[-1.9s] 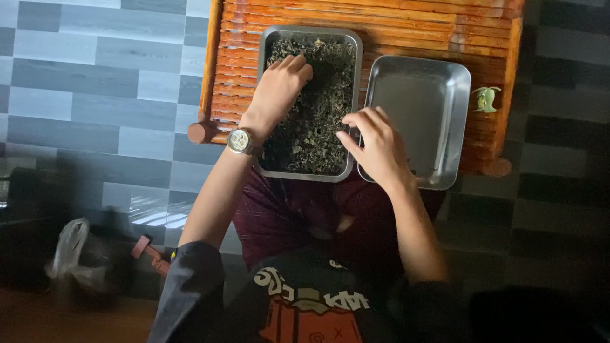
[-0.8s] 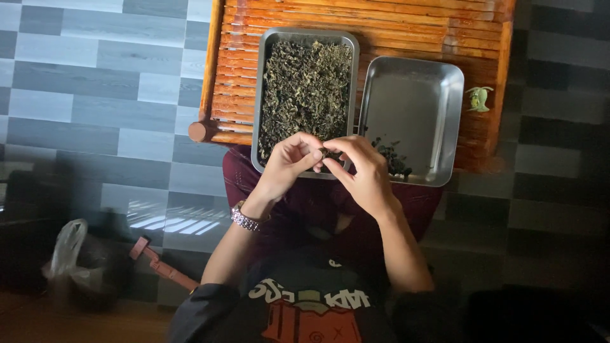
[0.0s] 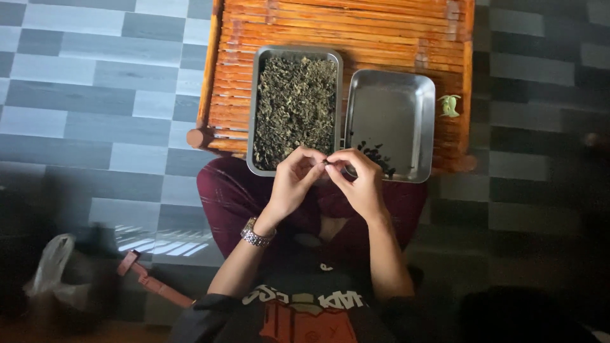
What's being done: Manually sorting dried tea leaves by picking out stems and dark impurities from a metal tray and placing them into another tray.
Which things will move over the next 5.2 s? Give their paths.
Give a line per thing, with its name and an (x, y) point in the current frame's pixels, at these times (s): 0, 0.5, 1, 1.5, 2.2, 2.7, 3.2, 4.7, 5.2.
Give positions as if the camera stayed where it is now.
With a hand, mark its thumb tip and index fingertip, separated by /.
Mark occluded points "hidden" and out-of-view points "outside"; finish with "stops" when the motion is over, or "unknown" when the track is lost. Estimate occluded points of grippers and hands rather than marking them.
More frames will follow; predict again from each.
small dark tea leaf piece: (325, 162) (330, 167) (340, 174) (377, 170) hidden hidden hidden hidden hidden
left hand: (324, 165)/(324, 159) (329, 170)/(330, 164) (336, 176)/(341, 170) (351, 171)/(354, 168) (352, 156)/(349, 157) (307, 100)/(314, 88) (301, 93)/(308, 88) (308, 132)/(305, 125) (311, 112)/(313, 110)
right hand: (328, 164)/(329, 160) (331, 168)/(332, 166) (339, 176)/(344, 175) (380, 171)/(385, 174) (394, 164)/(399, 163) (385, 171)/(390, 166) (383, 171)/(388, 166) (376, 160)/(382, 157) (376, 162)/(380, 159)

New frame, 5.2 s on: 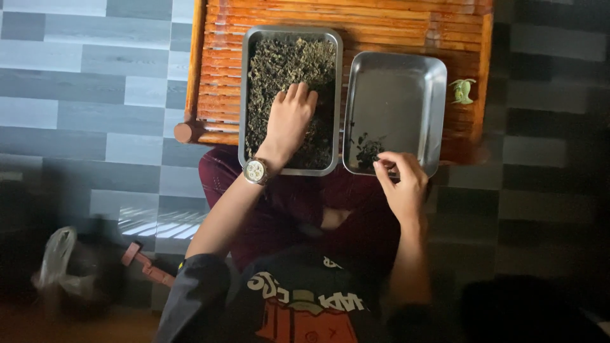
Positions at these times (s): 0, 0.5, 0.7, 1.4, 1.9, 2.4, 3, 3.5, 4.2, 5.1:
small dried tea leaf with stem: hidden hidden hidden (305, 140) (306, 141) (310, 138) (351, 146) hidden hidden hidden
left hand: (307, 102)/(309, 100) (308, 104)/(310, 104) (309, 105)/(309, 103) (300, 140)/(300, 135) (300, 142)/(302, 137) (297, 139)/(300, 136) (323, 142)/(324, 137) (381, 149)/(379, 145) (293, 73)/(296, 75) (299, 39)/(298, 35)
right hand: (377, 159)/(381, 156) (375, 164)/(378, 159) (374, 163)/(378, 159) (304, 145)/(305, 134) (307, 144)/(308, 138) (310, 140)/(312, 130) (351, 148)/(356, 140) (406, 156)/(409, 149) (392, 163)/(395, 156) (376, 165)/(378, 157)

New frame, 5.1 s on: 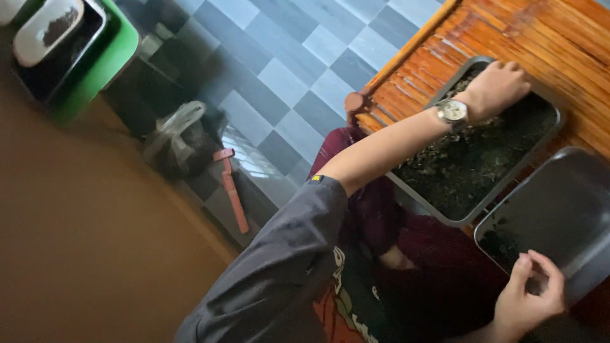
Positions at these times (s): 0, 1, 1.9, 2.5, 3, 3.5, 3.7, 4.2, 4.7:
thin dried tea sprig: hidden hidden (499, 242) (519, 258) (513, 256) (514, 252) (511, 251) (505, 260) hidden
left hand: (517, 91)/(519, 87) (489, 181)/(509, 173) (503, 243)/(506, 238) (528, 260)/(531, 259) (527, 260)/(517, 261) (509, 250)/(510, 249) (504, 250)/(507, 247) (513, 264)/(513, 264) (479, 219)/(491, 216)
right hand: (525, 259)/(534, 254) (499, 246)/(505, 240) (496, 248)/(500, 243) (507, 254)/(513, 251) (502, 251)/(502, 249) (568, 267)/(570, 267) (581, 274)/(595, 274) (497, 256)/(500, 255) (531, 259)/(535, 256)

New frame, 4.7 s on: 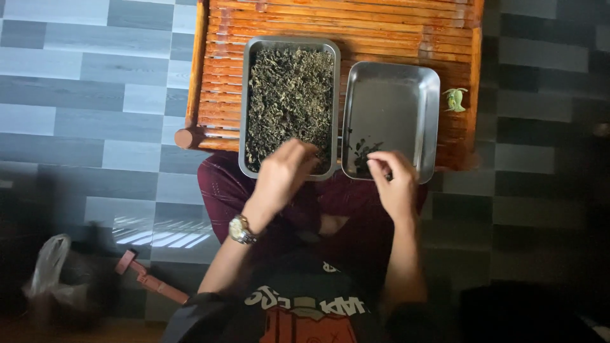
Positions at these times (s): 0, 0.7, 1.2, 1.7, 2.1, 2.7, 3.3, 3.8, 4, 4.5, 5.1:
small dark tea leaf piece: hidden hidden (330, 163) (335, 170) (335, 171) (388, 157) hidden hidden hidden hidden hidden
small dark tea leaf piece: hidden hidden hidden hidden hidden hidden hidden hidden (319, 175) (322, 179) (378, 156)
left hand: (311, 159)/(315, 152) (279, 118)/(282, 115) (322, 163)/(326, 158) (329, 175)/(334, 168) (328, 178)/(325, 173) (276, 148)/(271, 139) (276, 147)/(274, 142) (294, 155)/(293, 159) (315, 175)/(318, 176) (316, 178)/(320, 179) (275, 134)/(266, 124)
right hand: (370, 159)/(370, 156) (373, 160)/(373, 155) (333, 165)/(332, 160) (330, 171)/(330, 172) (341, 168)/(336, 167) (393, 155)/(395, 153) (381, 160)/(384, 157) (335, 169)/(336, 166) (321, 178)/(318, 173) (323, 181)/(324, 179) (377, 156)/(383, 155)

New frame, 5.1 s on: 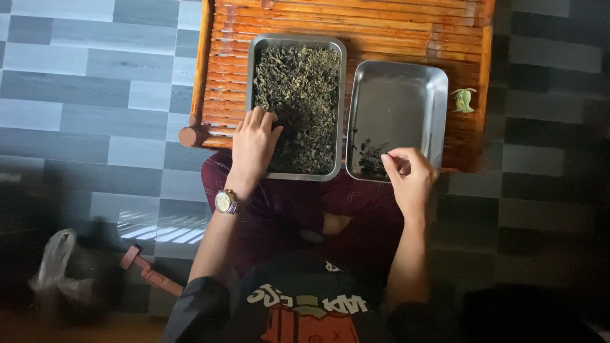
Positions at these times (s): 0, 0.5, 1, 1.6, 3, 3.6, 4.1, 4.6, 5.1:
dark dried tea leaf: hidden hidden (278, 124) (326, 168) hidden hidden hidden hidden hidden
small dark tea fragment: hidden hidden hidden hidden hidden hidden (296, 123) (319, 124) hidden
left hand: (282, 131)/(274, 121) (281, 135)/(279, 123) (278, 127)/(278, 121) (319, 170)/(317, 168) (300, 180)/(300, 171) (282, 159)/(278, 150) (281, 137)/(273, 123) (281, 137)/(278, 126) (312, 136)/(311, 139)
right hand: (385, 155)/(390, 154) (379, 157)/(384, 156) (378, 158)/(383, 157) (327, 171)/(331, 158) (308, 124)/(303, 113) (304, 125)/(295, 113) (304, 129)/(301, 122) (320, 129)/(321, 121) (383, 143)/(381, 137)

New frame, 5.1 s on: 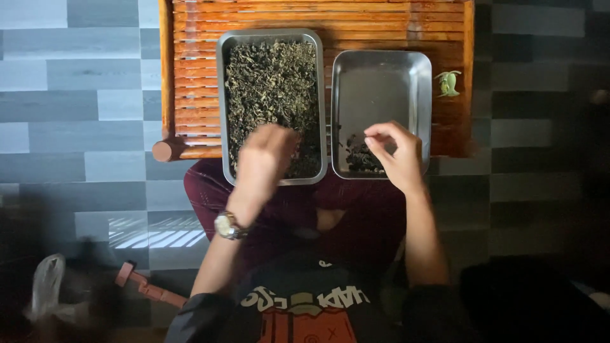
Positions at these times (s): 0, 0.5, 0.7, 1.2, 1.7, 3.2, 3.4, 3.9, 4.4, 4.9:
dark tea stem piece: hidden hidden hidden hidden hidden (323, 141) (356, 147) hidden hidden hidden
left hand: (295, 138)/(294, 141) (346, 154)/(351, 149) (295, 137)/(291, 126) (257, 151)/(242, 135) (276, 174)/(264, 152) (249, 145)/(241, 129) (255, 145)/(254, 132) (290, 141)/(284, 92) (279, 118)/(289, 106) (275, 116)/(286, 111)
right hand: (368, 138)/(365, 132) (381, 142)/(380, 138) (353, 140)/(354, 132) (287, 128)/(282, 117) (291, 127)/(289, 118) (321, 144)/(320, 134) (354, 149)/(356, 142) (375, 149)/(379, 145) (375, 151)/(378, 147) (371, 151)/(373, 148)

